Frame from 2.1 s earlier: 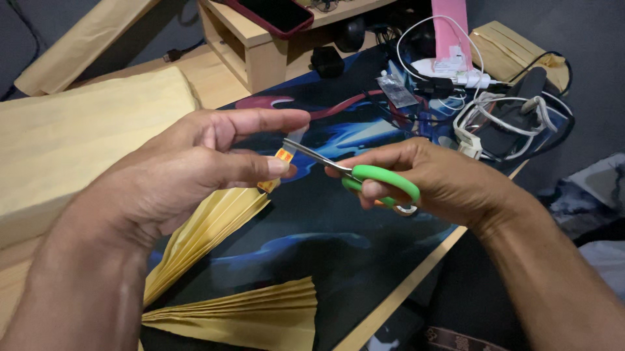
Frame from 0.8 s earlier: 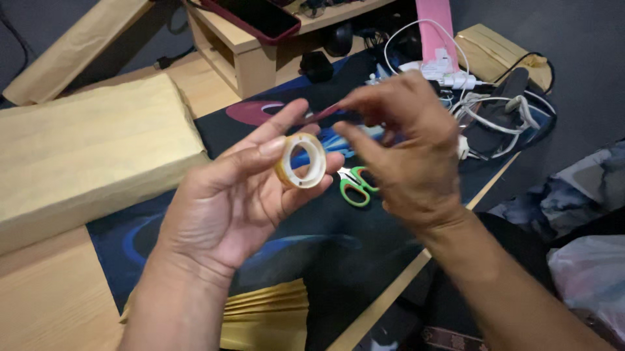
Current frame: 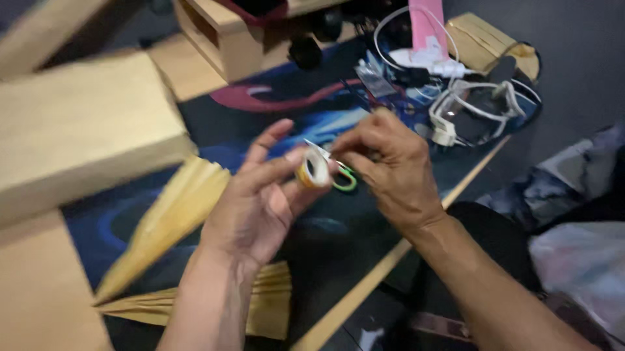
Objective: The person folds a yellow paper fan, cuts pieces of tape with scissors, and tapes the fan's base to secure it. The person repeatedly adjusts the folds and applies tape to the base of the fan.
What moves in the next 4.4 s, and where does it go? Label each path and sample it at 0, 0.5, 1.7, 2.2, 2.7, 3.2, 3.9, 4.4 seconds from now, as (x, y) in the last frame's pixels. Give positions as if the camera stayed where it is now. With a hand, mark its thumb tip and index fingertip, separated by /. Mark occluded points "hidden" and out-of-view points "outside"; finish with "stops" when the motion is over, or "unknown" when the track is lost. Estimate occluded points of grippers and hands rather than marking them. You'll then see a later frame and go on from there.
yellow pleated paper fan: (171, 249) (171, 249) (199, 239) (184, 278) (193, 250) (193, 232) (198, 232) (201, 236)
small orange tape roll: (313, 169) (310, 193) (290, 201) stops
left hand: (292, 155)/(289, 126) (305, 181)/(293, 155) (190, 202)/(200, 190) (187, 200)/(194, 196) (199, 197)/(204, 202) (206, 211)/(218, 198) (217, 205)/(214, 204) (224, 212)/(219, 205)
right hand: (340, 156)/(334, 146) (344, 174)/(350, 151) (244, 216)/(241, 172) (249, 232)/(238, 182) (240, 258)/(237, 184) (232, 220)/(245, 160) (243, 201)/(248, 160) (243, 202)/(235, 159)

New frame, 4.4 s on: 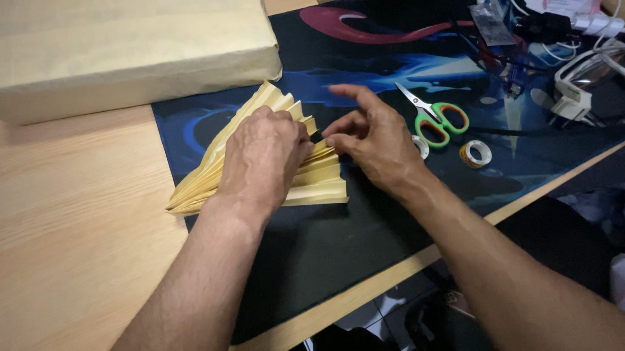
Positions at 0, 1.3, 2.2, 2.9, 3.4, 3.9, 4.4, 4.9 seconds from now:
yellow pleated paper fan: (293, 164) (299, 159) (317, 131) (319, 127) (323, 123) (330, 111) (339, 108) (347, 103)
left hand: (310, 147)/(305, 138) (307, 133)/(305, 132) (320, 90)/(320, 92) (326, 83)/(328, 76) (333, 84)/(332, 73) (334, 70)/(339, 60) (337, 66)/(341, 49) (348, 56)/(351, 48)
right hand: (331, 141)/(333, 90) (330, 119)/(328, 80) (362, 60)/(346, 69) (345, 67)/(345, 74) (345, 70)/(348, 57) (350, 53)/(355, 41) (379, 32)/(371, 20) (385, 33)/(381, 23)

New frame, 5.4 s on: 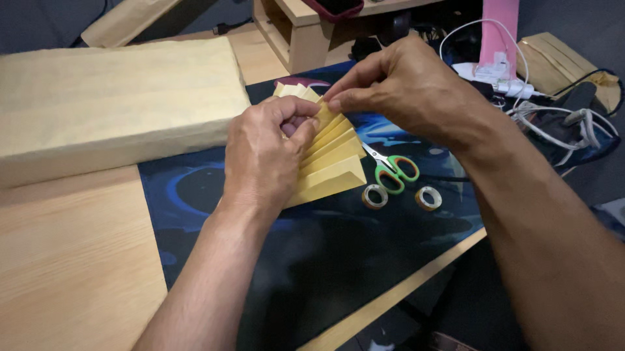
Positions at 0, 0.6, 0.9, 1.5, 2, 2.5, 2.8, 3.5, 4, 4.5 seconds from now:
yellow pleated paper fan: (312, 154) (287, 161) (286, 185) (267, 188) (265, 193) (282, 191) (295, 177) (369, 226) stops
small orange tape roll: (374, 197) (374, 197) (374, 197) (374, 197) (374, 197) (380, 188) (383, 184) outside hidden hidden
left hand: (315, 121)/(317, 109) (302, 139)/(308, 131) (256, 163)/(266, 152) (249, 206)/(241, 183) (258, 198)/(258, 183) (261, 190)/(265, 187) (282, 171)/(282, 165) (462, 66)/(451, 45) outside unknown
right hand: (336, 102)/(333, 95) (323, 142)/(323, 138) (330, 163)/(318, 148) (307, 186)/(303, 177) (282, 190)/(282, 183) (303, 183)/(303, 177) (382, 193)/(369, 169) (472, 34)/(437, 23) outside unknown

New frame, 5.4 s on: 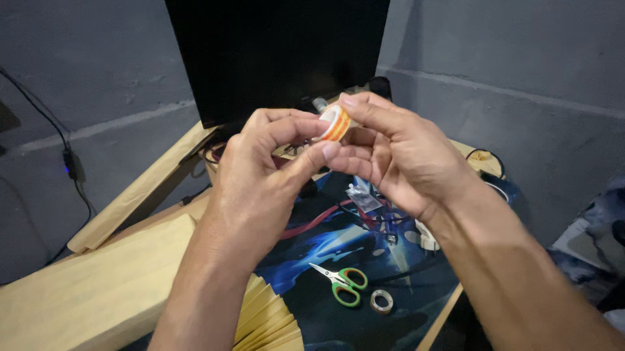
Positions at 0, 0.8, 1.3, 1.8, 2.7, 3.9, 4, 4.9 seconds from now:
small orange tape roll: (333, 124) (334, 158) (345, 149) (327, 147) (324, 151) (319, 160) (317, 159) (319, 219)
left hand: (338, 141)/(333, 127) (336, 168)/(329, 150) (342, 157)/(334, 154) (324, 156)/(321, 164) (327, 168)/(328, 166) (322, 174)/(318, 173) (321, 173)/(314, 174) (326, 221)/(314, 203)
right hand: (351, 96)/(334, 111) (330, 130)/(320, 137) (346, 124)/(342, 129) (334, 136)/(324, 143) (333, 149)/(329, 148) (322, 158)/(338, 158) (330, 161)/(339, 163) (328, 202)/(329, 211)

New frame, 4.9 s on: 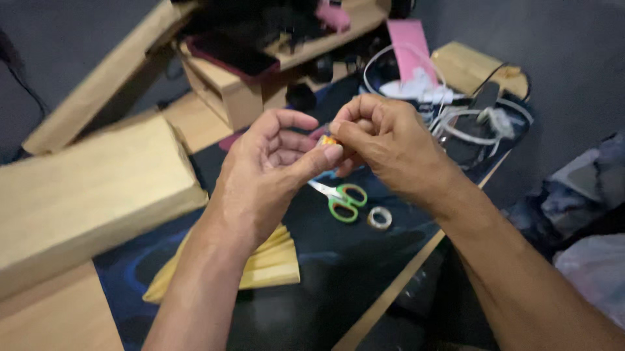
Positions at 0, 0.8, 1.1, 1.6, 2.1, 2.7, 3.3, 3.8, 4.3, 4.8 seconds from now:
yellow pleated paper fan: (249, 263) (249, 263) (249, 263) (249, 263) (249, 263) (249, 263) (249, 263) (249, 263) (249, 263) (182, 251)
green-handled scissors: (339, 197) (336, 189) (335, 182) (326, 168) (314, 193) (315, 193) (330, 190) (323, 189) stops
small orange tape roll: (327, 144) (292, 196) (282, 194) (255, 190) (251, 190) (262, 194) (289, 200) (306, 220) (310, 225) (315, 229)
left hand: (335, 148)/(319, 123) (299, 193)/(299, 173) (293, 191)/(293, 169) (264, 185)/(267, 158) (260, 186)/(261, 157) (269, 197)/(272, 166) (292, 207)/(268, 142) (318, 226)/(299, 158) (325, 214)/(327, 204) (211, 247)/(210, 241)
right hand: (336, 124)/(336, 136) (347, 208)/(344, 188) (335, 198)/(337, 175) (330, 181)/(321, 164) (309, 202)/(299, 198) (311, 207)/(302, 198) (337, 187)/(336, 182) (317, 172)/(318, 173) (286, 167)/(285, 154) (239, 228)/(225, 207)

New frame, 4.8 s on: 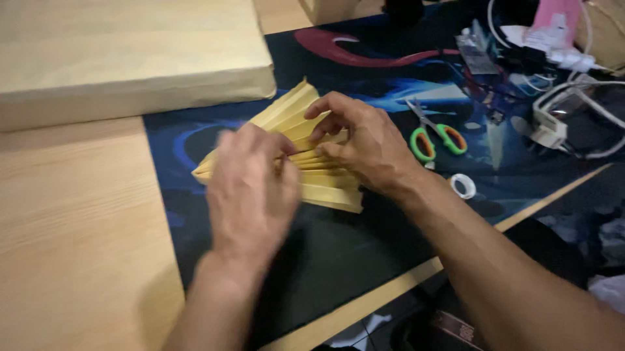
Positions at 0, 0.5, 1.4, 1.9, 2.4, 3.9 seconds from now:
yellow pleated paper fan: (293, 156) (270, 163) (278, 159) (274, 164) (274, 164) (277, 159)
left hand: (292, 160)/(291, 153) (270, 160)/(271, 143) (270, 165)/(265, 156) (273, 164)/(267, 154) (272, 163)/(269, 154) (272, 157)/(271, 154)
right hand: (321, 148)/(313, 117) (295, 155)/(288, 122) (308, 145)/(295, 141) (294, 147)/(289, 152) (288, 156)/(285, 150) (293, 140)/(292, 147)

